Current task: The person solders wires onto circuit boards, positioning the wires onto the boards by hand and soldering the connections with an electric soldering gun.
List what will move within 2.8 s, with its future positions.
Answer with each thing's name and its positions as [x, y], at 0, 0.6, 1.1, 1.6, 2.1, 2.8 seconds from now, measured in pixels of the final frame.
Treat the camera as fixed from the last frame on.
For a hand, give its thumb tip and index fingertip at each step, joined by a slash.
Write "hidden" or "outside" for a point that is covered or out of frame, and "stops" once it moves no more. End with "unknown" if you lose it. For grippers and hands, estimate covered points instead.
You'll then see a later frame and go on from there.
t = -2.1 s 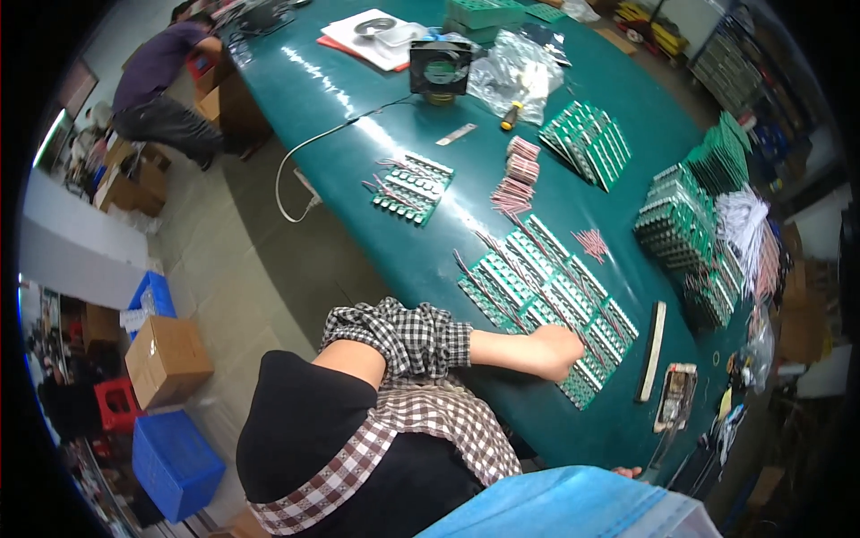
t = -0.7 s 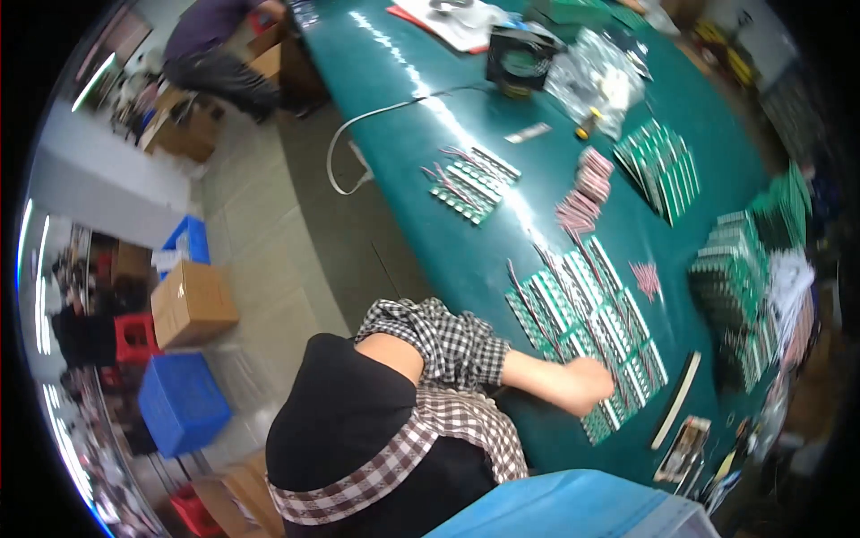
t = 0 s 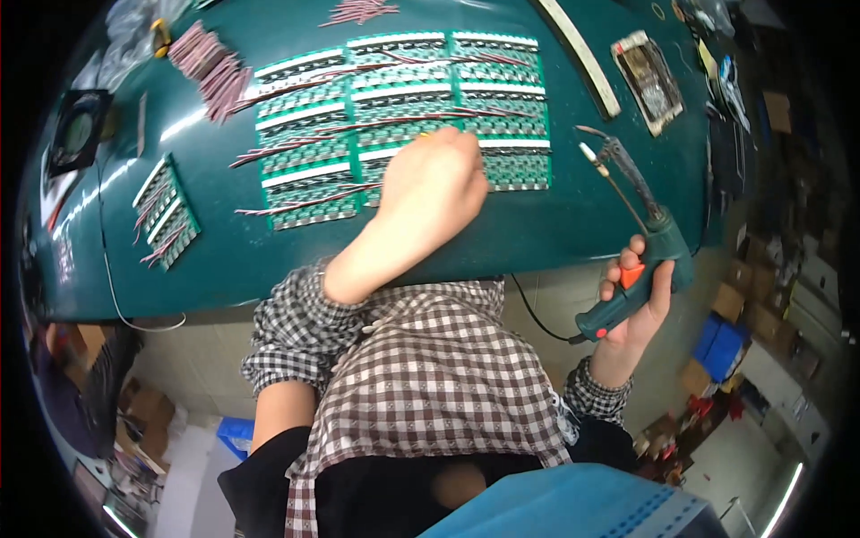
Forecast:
green soldering gun with orange trigger: [660, 249] [645, 255] [633, 258] [654, 259] [641, 259] [628, 260]
left hand: [471, 169]/[465, 167] [538, 169]/[543, 166] [530, 163]/[537, 163] [478, 180]/[477, 165] [472, 178]/[469, 175] [474, 179]/[473, 176]
right hand: [674, 262]/[637, 240] [652, 285]/[616, 254] [638, 288]/[606, 259] [655, 290]/[629, 259] [636, 290]/[619, 262] [625, 289]/[611, 261]

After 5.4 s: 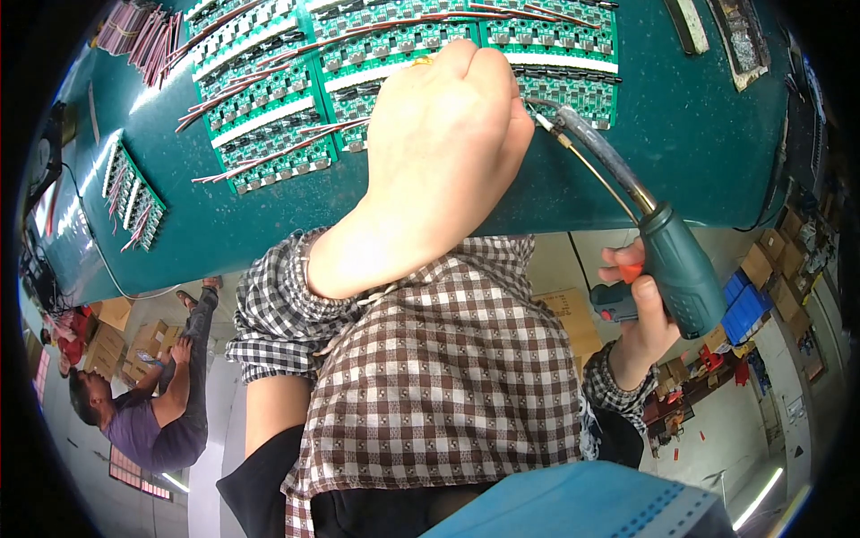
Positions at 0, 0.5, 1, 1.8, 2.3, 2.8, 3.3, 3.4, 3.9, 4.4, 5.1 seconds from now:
green soldering gun with orange trigger: [664, 237] [668, 240] [665, 240] [674, 251] [752, 253] [814, 284] [697, 258] [678, 252] [657, 246] [653, 242] [666, 256]
right hand: [643, 278]/[642, 230] [643, 283]/[644, 234] [639, 283]/[644, 232] [644, 290]/[652, 238] [736, 290]/[739, 246] [791, 233]/[792, 208] [677, 299]/[674, 242] [655, 296]/[656, 242] [628, 284]/[635, 237] [625, 280]/[632, 235] [634, 293]/[645, 246]

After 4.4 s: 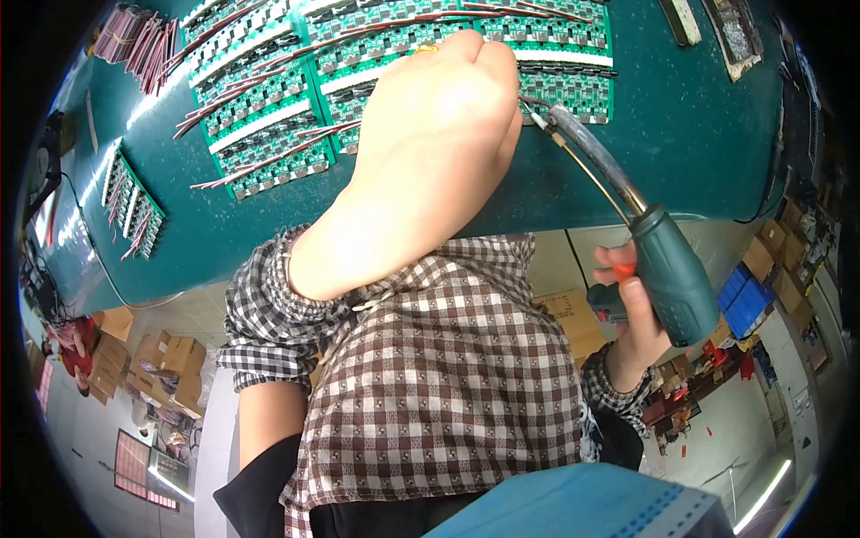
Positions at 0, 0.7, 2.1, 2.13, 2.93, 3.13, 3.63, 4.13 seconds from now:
green soldering gun with orange trigger: [656, 237] [669, 250] [673, 245] [675, 245] [693, 225] [693, 225] [689, 222] [681, 227]
left hand: [503, 92]/[499, 86] [501, 90]/[498, 83] [497, 97]/[495, 89] [493, 99]/[492, 93] stops
right hand: [629, 277]/[635, 231] [640, 289]/[648, 241] [651, 287]/[648, 241] [654, 287]/[650, 240] [683, 264]/[660, 224] [683, 263]/[660, 223] [675, 261]/[657, 220] [668, 268]/[652, 224]

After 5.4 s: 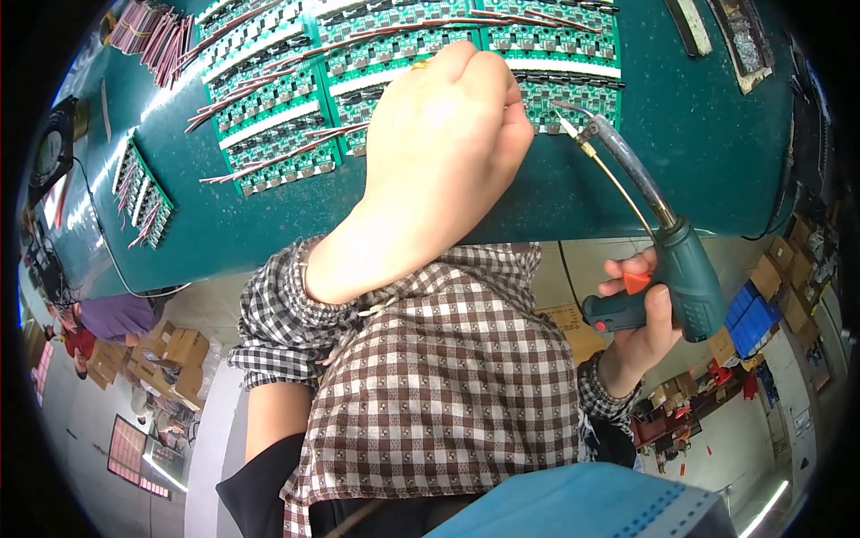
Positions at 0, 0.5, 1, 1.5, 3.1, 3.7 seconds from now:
green soldering gun with orange trigger: [679, 247] [762, 273] [787, 209] [751, 248] [678, 251] [686, 250]
red, black and white wire: hidden [476, 113] [476, 110] [496, 107] hidden hidden
left hand: [499, 102]/[497, 98] [487, 111]/[477, 106] [488, 112]/[476, 106] [499, 110]/[488, 103] [498, 102]/[491, 98] [503, 105]/[498, 101]
right hand: [660, 287]/[651, 243] [745, 306]/[747, 260] [775, 218]/[768, 195] [749, 281]/[721, 241] [647, 299]/[654, 250] [662, 298]/[662, 249]

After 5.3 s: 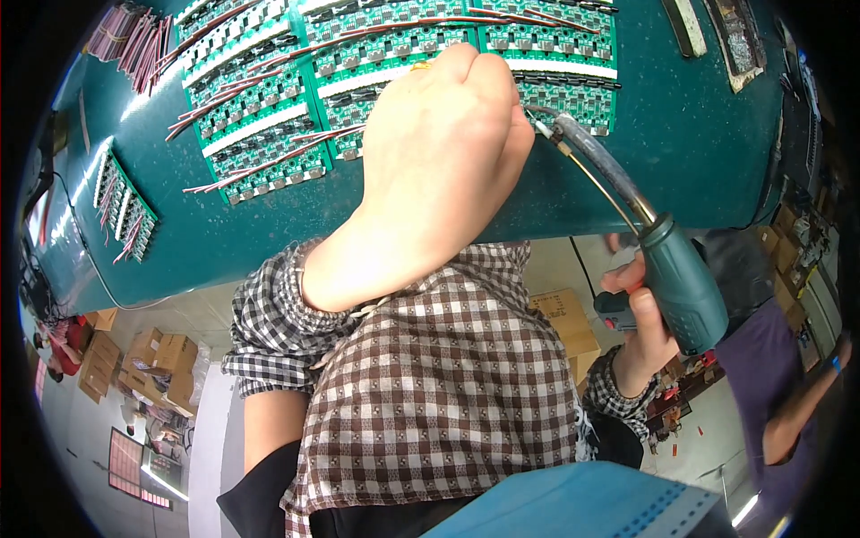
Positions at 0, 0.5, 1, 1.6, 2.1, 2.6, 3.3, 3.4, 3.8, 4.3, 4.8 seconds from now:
green soldering gun with orange trigger: [665, 246] [664, 246] [669, 248] [669, 252] [664, 249] [699, 225] [702, 141] [699, 141] [707, 146] [686, 252] [684, 253]
right hand: [635, 294]/[643, 247] [629, 292]/[636, 259] [635, 295]/[644, 249] [642, 295]/[649, 244] [637, 298]/[640, 250] [678, 268]/[672, 219] [705, 185]/[664, 139] [704, 185]/[664, 139] [709, 196]/[671, 147] [664, 298]/[662, 243] [661, 297]/[658, 243]

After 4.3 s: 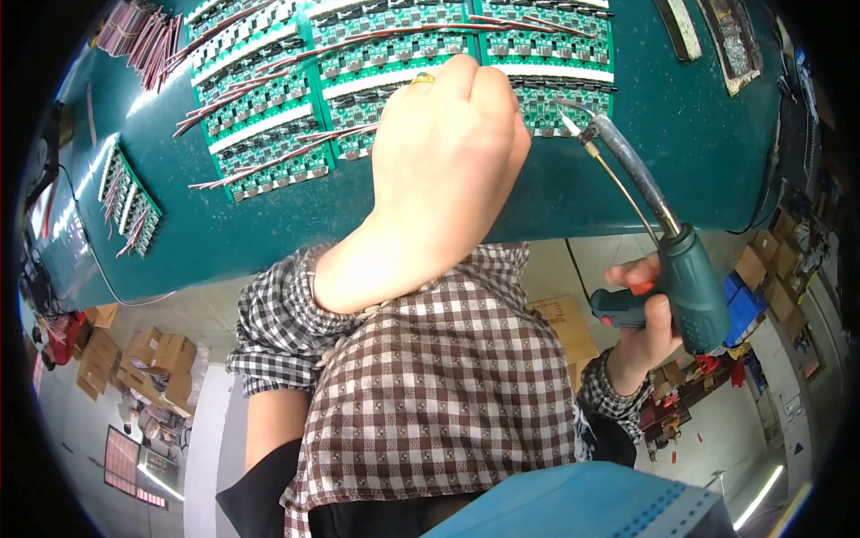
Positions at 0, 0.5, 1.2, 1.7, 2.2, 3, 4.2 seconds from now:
green soldering gun with orange trigger: [683, 253] [681, 254] [699, 134] [702, 134] [742, 172] [747, 189] [673, 252]
right hand: [661, 299]/[658, 246] [658, 298]/[655, 246] [699, 175]/[665, 130] [704, 184]/[670, 136] [743, 206]/[715, 162] [746, 228]/[718, 178] [646, 296]/[645, 253]

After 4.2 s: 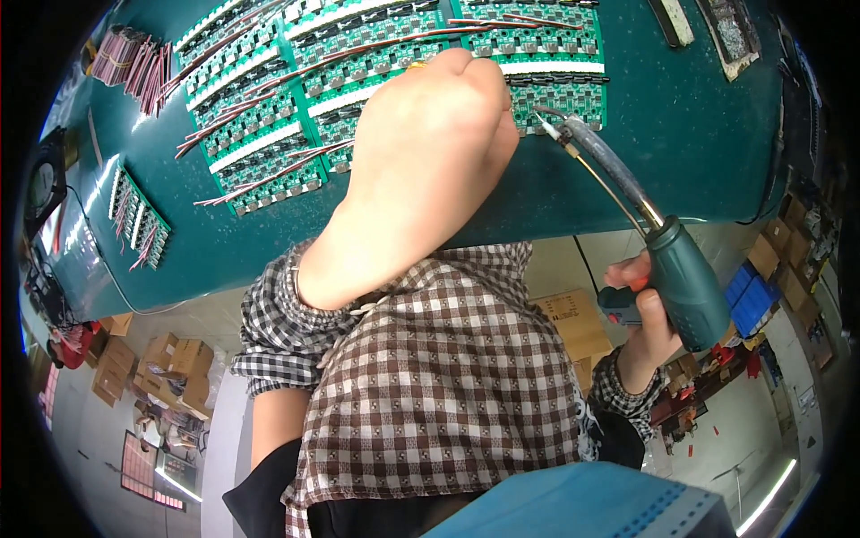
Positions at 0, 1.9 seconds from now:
right hand: [644, 294]/[643, 248] [619, 289]/[627, 244]

